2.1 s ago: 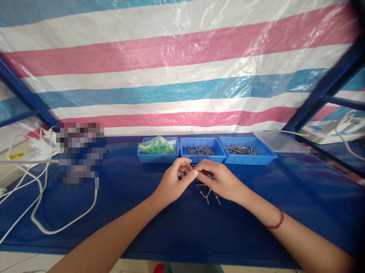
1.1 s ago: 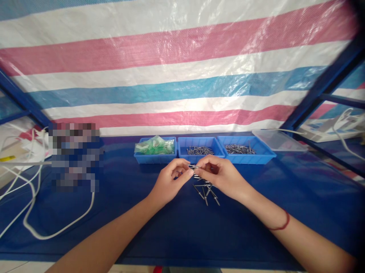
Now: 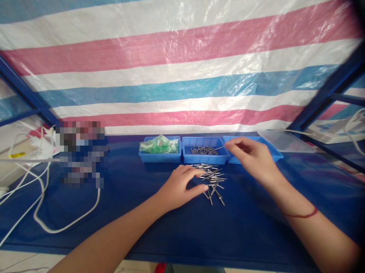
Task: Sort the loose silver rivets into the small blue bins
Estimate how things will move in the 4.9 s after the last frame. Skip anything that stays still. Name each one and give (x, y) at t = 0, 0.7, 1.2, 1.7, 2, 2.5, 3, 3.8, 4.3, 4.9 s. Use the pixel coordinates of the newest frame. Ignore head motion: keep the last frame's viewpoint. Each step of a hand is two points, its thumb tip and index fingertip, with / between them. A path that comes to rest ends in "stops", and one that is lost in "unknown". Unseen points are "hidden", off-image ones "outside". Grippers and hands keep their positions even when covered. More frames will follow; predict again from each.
silver rivet: hidden hidden (199, 173) (194, 171) (195, 170) (200, 165) hidden hidden hidden hidden
silver rivet: hidden hidden hidden hidden hidden hidden hidden hidden (197, 176) (196, 169)
left hand: (207, 189)/(207, 175) (196, 177)/(197, 179) (200, 179)/(198, 175) (195, 169)/(190, 168) (195, 169)/(194, 171) (199, 175)/(198, 171) (199, 183)/(197, 185) (194, 179)/(191, 182) (196, 180)/(195, 182) (195, 174)/(193, 177)
right hand: (227, 145)/(227, 149) (214, 161)/(214, 163) (201, 173)/(200, 177) (197, 179)/(196, 183) (196, 176)/(195, 180) (207, 163)/(206, 166) (253, 138)/(251, 141) (205, 180)/(205, 184) (203, 175)/(202, 180) (199, 169)/(199, 171)

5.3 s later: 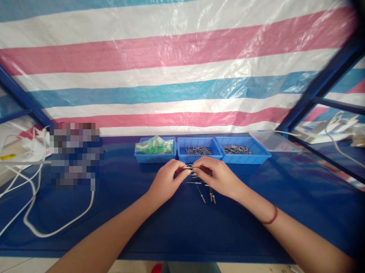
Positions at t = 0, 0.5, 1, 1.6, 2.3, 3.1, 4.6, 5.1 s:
silver rivet: (201, 195) (201, 195) (201, 195) (201, 195) (201, 195) (192, 173) hidden hidden
pile of silver rivets: (201, 179) (201, 179) (201, 179) (201, 179) (201, 179) (201, 179) (201, 179) (198, 172)
left hand: (189, 172)/(187, 173) (192, 182)/(191, 185) (187, 173)/(188, 175) (189, 171)/(189, 172) (199, 193)/(204, 189) (190, 174)/(191, 172) (187, 175)/(189, 168) (190, 177)/(194, 175)
right hand: (196, 169)/(193, 173) (241, 142)/(239, 138) (196, 176)/(195, 180) (193, 178)/(192, 182) (230, 142)/(230, 146) (195, 178)/(195, 183) (222, 170)/(220, 159) (199, 181)/(199, 178)

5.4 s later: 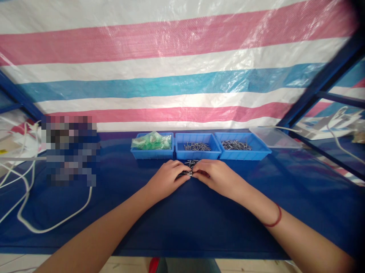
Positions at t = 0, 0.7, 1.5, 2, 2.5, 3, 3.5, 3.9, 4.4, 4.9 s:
silver rivet: (190, 174) (188, 163) (189, 162) hidden hidden hidden hidden hidden hidden hidden
left hand: (190, 178)/(192, 173) (186, 166)/(187, 167) (184, 166)/(187, 166) (183, 173)/(184, 172) (182, 171)/(182, 173) (186, 168)/(184, 155) (185, 165)/(185, 165) (184, 167)/(185, 164) (180, 171)/(179, 175) (184, 169)/(187, 168)
right hand: (197, 174)/(195, 178) (192, 167)/(192, 163) (191, 165)/(192, 167) (250, 135)/(252, 139) (197, 169)/(194, 169) (193, 168)/(189, 172) (191, 169)/(188, 171) (199, 159)/(199, 161) (229, 138)/(228, 139) (192, 174)/(188, 178)

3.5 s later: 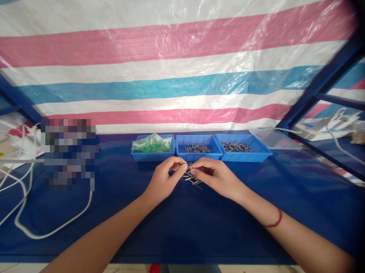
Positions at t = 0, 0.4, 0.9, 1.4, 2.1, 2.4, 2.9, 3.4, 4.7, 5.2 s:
left hand: (186, 167)/(186, 167) (185, 169)/(186, 166) (181, 174)/(180, 177) (185, 171)/(188, 171) (186, 169)/(186, 170) (186, 170)/(188, 170) (188, 179)/(189, 177) (185, 170)/(186, 173) (191, 185)/(192, 185) (187, 172)/(191, 171)
right hand: (192, 171)/(190, 173) (201, 161)/(200, 163) (230, 140)/(229, 141) (194, 176)/(190, 180) (193, 172)/(193, 175) (196, 168)/(194, 172) (236, 139)/(235, 138) (193, 174)/(192, 174) (231, 142)/(231, 143) (197, 175)/(196, 180)

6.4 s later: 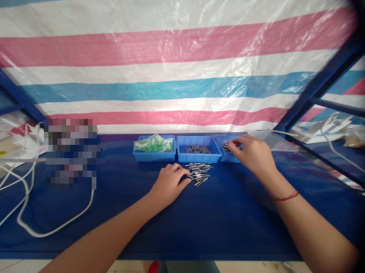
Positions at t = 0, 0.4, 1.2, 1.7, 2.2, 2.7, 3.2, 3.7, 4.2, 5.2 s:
left hand: (190, 179)/(190, 176) (187, 171)/(187, 174) (190, 173)/(189, 174) (190, 174)/(189, 168) (191, 186)/(191, 186) (189, 173)/(190, 174) (189, 171)/(189, 170) (189, 170)/(189, 170) (203, 198)/(207, 191) (193, 174)/(192, 168)
right hand: (231, 142)/(231, 145) (203, 166)/(202, 169) (196, 168)/(195, 171) (199, 167)/(195, 169) (232, 141)/(231, 134) (199, 178)/(199, 184) (193, 176)/(193, 178) (196, 170)/(197, 171) (233, 138)/(234, 139) (199, 174)/(198, 178)

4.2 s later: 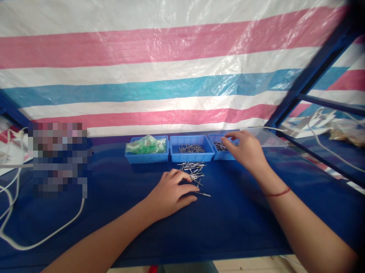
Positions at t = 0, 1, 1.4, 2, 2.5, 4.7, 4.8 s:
silver rivet: hidden (188, 174) (185, 170) (195, 162) hidden hidden hidden
left hand: (196, 199)/(200, 192) (185, 176)/(184, 170) (181, 171)/(183, 172) (187, 180)/(188, 175) (192, 192)/(193, 191) (187, 184)/(187, 185) (186, 183)/(186, 185)
right hand: (225, 138)/(225, 138) (191, 176)/(191, 180) (187, 177)/(187, 179) (199, 161)/(202, 167) (243, 136)/(246, 140) (238, 134)/(238, 137) (230, 137)/(229, 139)

